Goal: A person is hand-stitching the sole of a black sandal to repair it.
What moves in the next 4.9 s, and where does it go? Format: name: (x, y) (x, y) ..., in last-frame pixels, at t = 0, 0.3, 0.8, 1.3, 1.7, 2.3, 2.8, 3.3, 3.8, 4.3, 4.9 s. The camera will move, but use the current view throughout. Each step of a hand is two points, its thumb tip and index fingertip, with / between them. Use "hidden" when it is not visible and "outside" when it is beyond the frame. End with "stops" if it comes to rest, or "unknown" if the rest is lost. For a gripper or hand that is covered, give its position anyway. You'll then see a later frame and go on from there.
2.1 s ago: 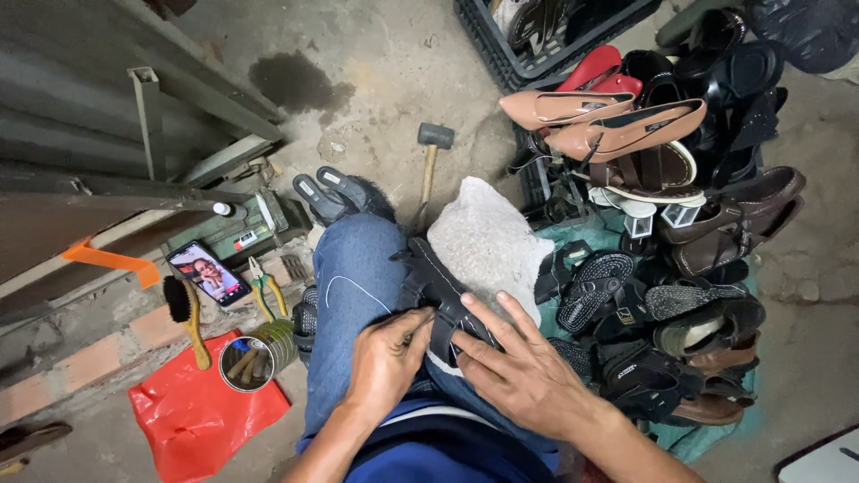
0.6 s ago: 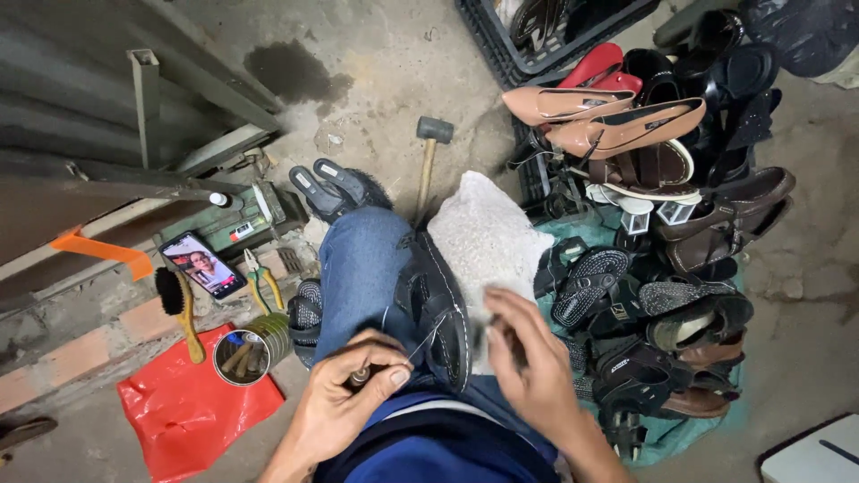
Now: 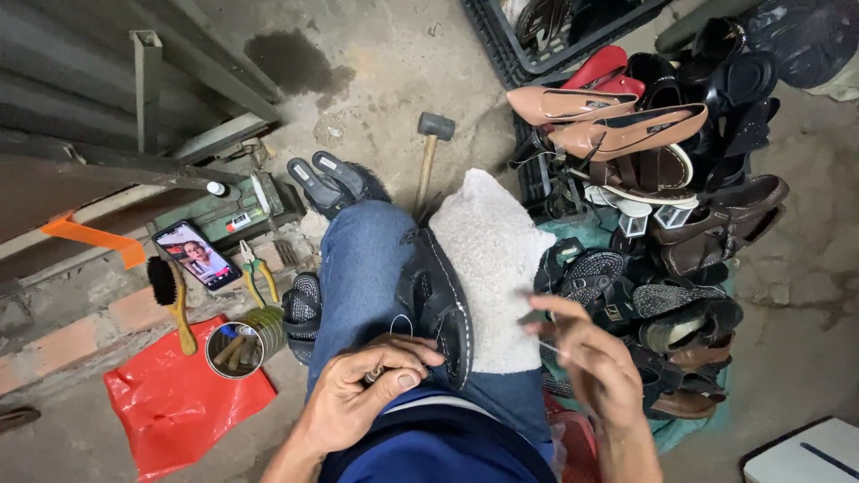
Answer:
black sandal with white stitching: (438, 309) (438, 302) (450, 301) (459, 293) (468, 287) (468, 286) (470, 286) (470, 286) (464, 280) (445, 283) (440, 286)
stitching awl: (376, 374) (387, 381) (390, 367) (435, 333) (431, 320) (434, 320) (439, 317) (450, 296) (455, 285) (439, 286) (435, 293)
white thread: (401, 322) (411, 327) (412, 322) (398, 279) (398, 279) (398, 279) (398, 279) (398, 279) (398, 279) (489, 280) (503, 272)
left hand: (411, 374)/(422, 381) (427, 382)/(440, 379) (429, 367)/(442, 368) (414, 374)/(437, 332) (430, 351)/(450, 301) (439, 347)/(456, 299) (439, 342)/(457, 296) (448, 315)/(439, 308) (448, 294)/(452, 280) (431, 296)/(425, 295) (444, 305)/(417, 302)
right hand: (571, 348)/(562, 371) (448, 397)/(468, 297) (463, 385)/(503, 360) (486, 338)/(507, 357) (502, 332)/(518, 352) (508, 328)/(519, 347) (511, 328)/(516, 344) (493, 320)/(501, 322) (486, 315)/(495, 312) (492, 322)/(483, 302) (512, 331)/(501, 333)

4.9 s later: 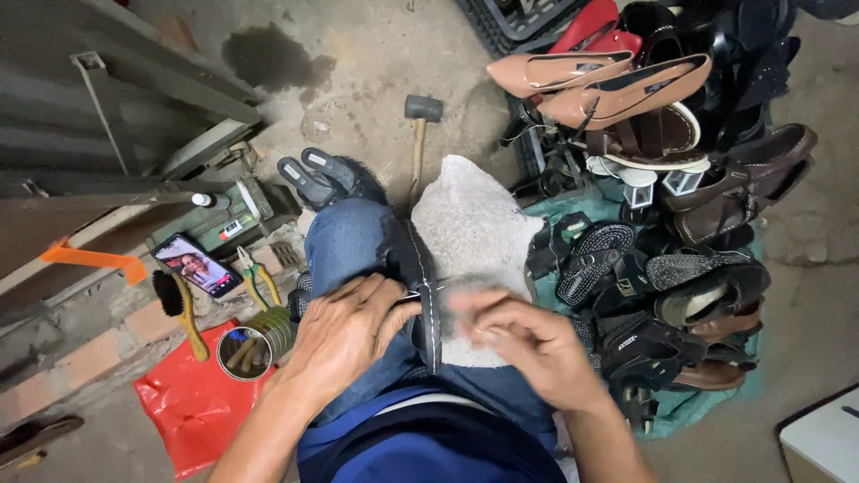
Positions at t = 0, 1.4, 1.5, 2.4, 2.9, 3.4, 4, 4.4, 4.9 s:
black sandal with white stitching: (412, 288) (409, 301) (409, 301) (409, 301) (409, 301) (424, 289) (449, 284) stops
stitching awl: (408, 297) (331, 369) (367, 364) (279, 357) (389, 364) (425, 355) (400, 316) (422, 323) (425, 325)
white thread: (450, 283) (385, 321) (385, 321) (353, 323) (406, 326) (435, 321) (434, 296) stops
left hand: (417, 309)/(391, 306) (365, 352)/(364, 348) (386, 352)/(384, 333) (303, 354)/(301, 326) (409, 355)/(414, 343) (448, 343)/(451, 337) (383, 345)/(394, 318) (431, 352)/(447, 305) (429, 357)/(446, 301)
right hand: (484, 335)/(473, 337) (481, 371)/(469, 355) (432, 381)/(446, 301) (517, 301)/(529, 269) (496, 339)/(503, 370) (459, 365)/(472, 335) (500, 316)/(514, 338) (497, 314)/(503, 331) (498, 313)/(504, 330)

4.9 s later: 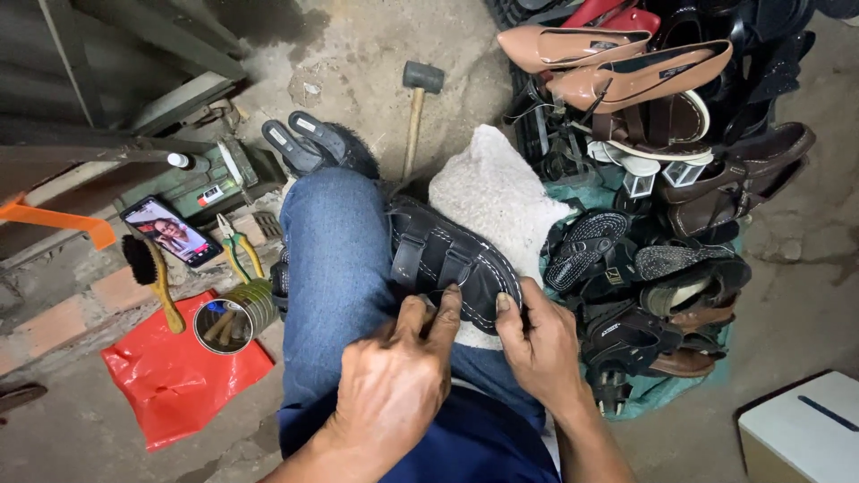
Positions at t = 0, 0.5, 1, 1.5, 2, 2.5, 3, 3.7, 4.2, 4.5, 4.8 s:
black sandal with white stitching: (455, 263) (456, 262) (451, 260) (442, 258) (429, 269) (425, 268) (422, 267) (414, 279) (416, 274) (425, 271) (426, 270)
stitching awl: (429, 309) (432, 313) (425, 281) (440, 270) (424, 278) (426, 276) (412, 287) (339, 326) (396, 319) (390, 325) (429, 319)
white thread: (441, 280) (441, 280) (441, 280) (441, 280) (441, 280) (468, 270) (463, 286) (404, 300) (413, 296) (426, 296) (432, 289)
left hand: (432, 342)/(453, 285) (437, 339)/(455, 287) (434, 312)/(439, 276) (422, 286)/(432, 266) (414, 289)/(402, 287) (386, 292)/(408, 279) (438, 306)/(380, 295) (365, 317)/(355, 321) (405, 312)/(407, 301) (402, 317)/(407, 310) (423, 306)/(417, 305)
right hand: (504, 299)/(508, 317) (504, 300)/(505, 311) (481, 302)/(498, 308) (458, 302)/(470, 295) (487, 284)/(491, 254) (483, 290)/(474, 268) (474, 305)/(468, 267) (496, 354)/(488, 361) (433, 357)/(455, 285) (449, 346)/(466, 282) (449, 344)/(462, 281)

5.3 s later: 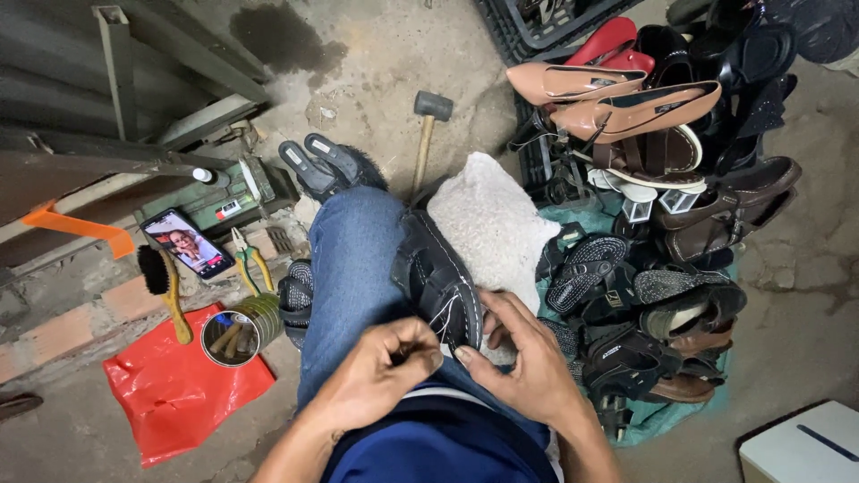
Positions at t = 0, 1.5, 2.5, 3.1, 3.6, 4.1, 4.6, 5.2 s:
black sandal with white stitching: (440, 282) (442, 283) (446, 281) (469, 275) (467, 272) stops
stitching awl: (400, 357) (419, 375) (400, 397) (467, 320) (449, 308) (452, 308) (447, 296) (449, 270)
white thread: (443, 319) (451, 317) (459, 318) (408, 282) hidden hidden hidden hidden
left hand: (439, 354)/(430, 366) (447, 370)/(459, 355) (436, 379)/(454, 370) (442, 355)/(458, 315) (445, 346)/(477, 289) (449, 342)/(483, 286) (454, 321)/(481, 280) (444, 299)/(482, 267)
right hand: (462, 353)/(471, 294) (459, 361)/(480, 287) (469, 357)/(487, 289) (519, 316)/(515, 314) (513, 304)/(514, 308) (513, 303)/(516, 309) (507, 303)/(512, 299) (487, 302)/(496, 286)

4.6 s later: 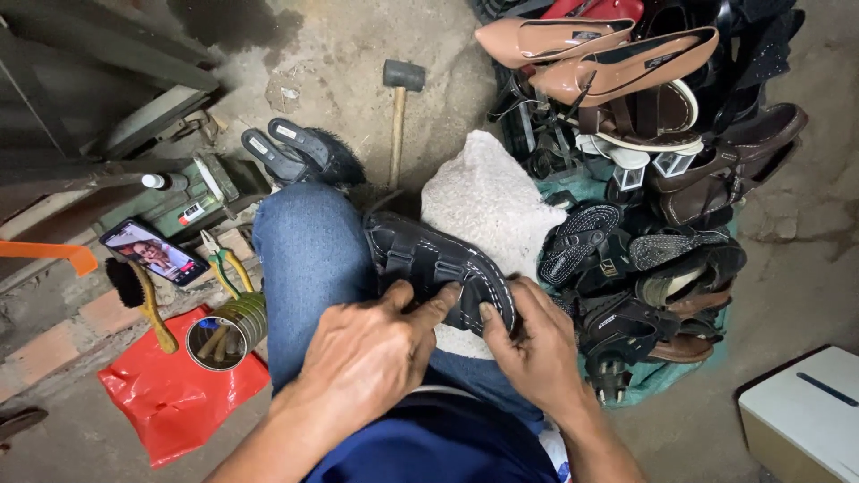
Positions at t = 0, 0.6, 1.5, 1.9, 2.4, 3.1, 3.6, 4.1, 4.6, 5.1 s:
black sandal with white stitching: (440, 270) (437, 269) (405, 281) (410, 290) (395, 296) (394, 302) (389, 298) (401, 297) (397, 289) (399, 301)
stitching awl: (419, 306) (420, 277) (406, 293) (407, 295) (293, 340) (370, 329) (403, 362) (401, 332) (363, 359) (414, 353)
white thread: hidden hidden (449, 311) (440, 296) (363, 316) (384, 322) (382, 330) (389, 317) (395, 320) (397, 326)
left hand: (428, 333)/(455, 285) (417, 309)/(455, 271) (399, 300)/(385, 304) (416, 314)/(384, 308) (331, 348)/(261, 342) (384, 338)/(378, 310) (397, 358)/(389, 355) (386, 326)/(378, 303) (396, 336)/(408, 297) (395, 326)/(378, 280)
right hand: (484, 309)/(491, 302) (460, 312)/(469, 293) (465, 329)/(457, 323) (451, 310)/(439, 287) (445, 314)/(433, 288) (432, 372)/(449, 313) (415, 372)/(451, 284) (423, 368)/(461, 284) (421, 373)/(457, 286) (417, 380)/(453, 289)

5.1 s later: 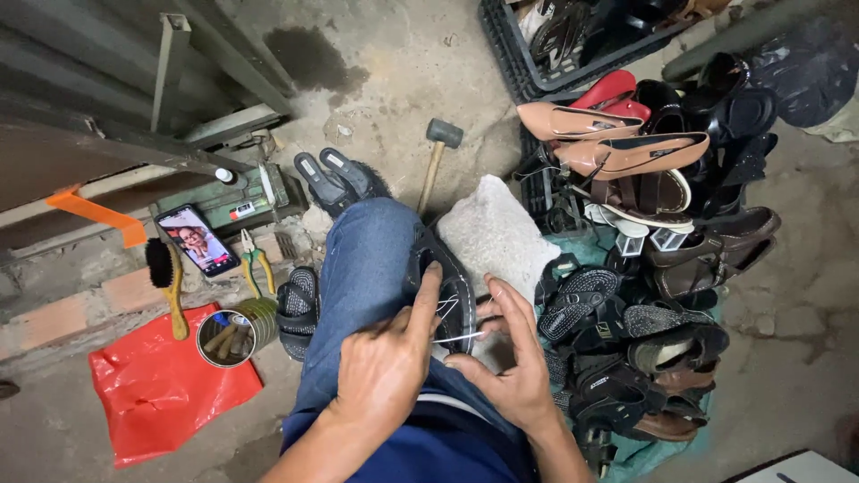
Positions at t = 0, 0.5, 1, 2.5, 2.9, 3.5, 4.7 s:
black sandal with white stitching: (446, 293) (450, 295) (449, 290) (458, 290) (478, 292) (478, 286) (473, 278)
stitching awl: (451, 339) (451, 330) (389, 332) (448, 344) (466, 316) (470, 310) hidden
white thread: (447, 307) (452, 309) (446, 317) (392, 326) hidden hidden hidden
left hand: (434, 317)/(433, 269) (426, 327)/(442, 274) (422, 343)/(434, 300) (472, 339)/(483, 319) (472, 348)/(485, 306) (472, 339)/(495, 300) (474, 303)/(499, 281)
right hand: (451, 364)/(494, 287) (456, 361)/(499, 288) (461, 361)/(505, 287) (479, 366)/(501, 337) (534, 344)/(532, 347) (528, 319)/(534, 336) (501, 313)/(512, 303)

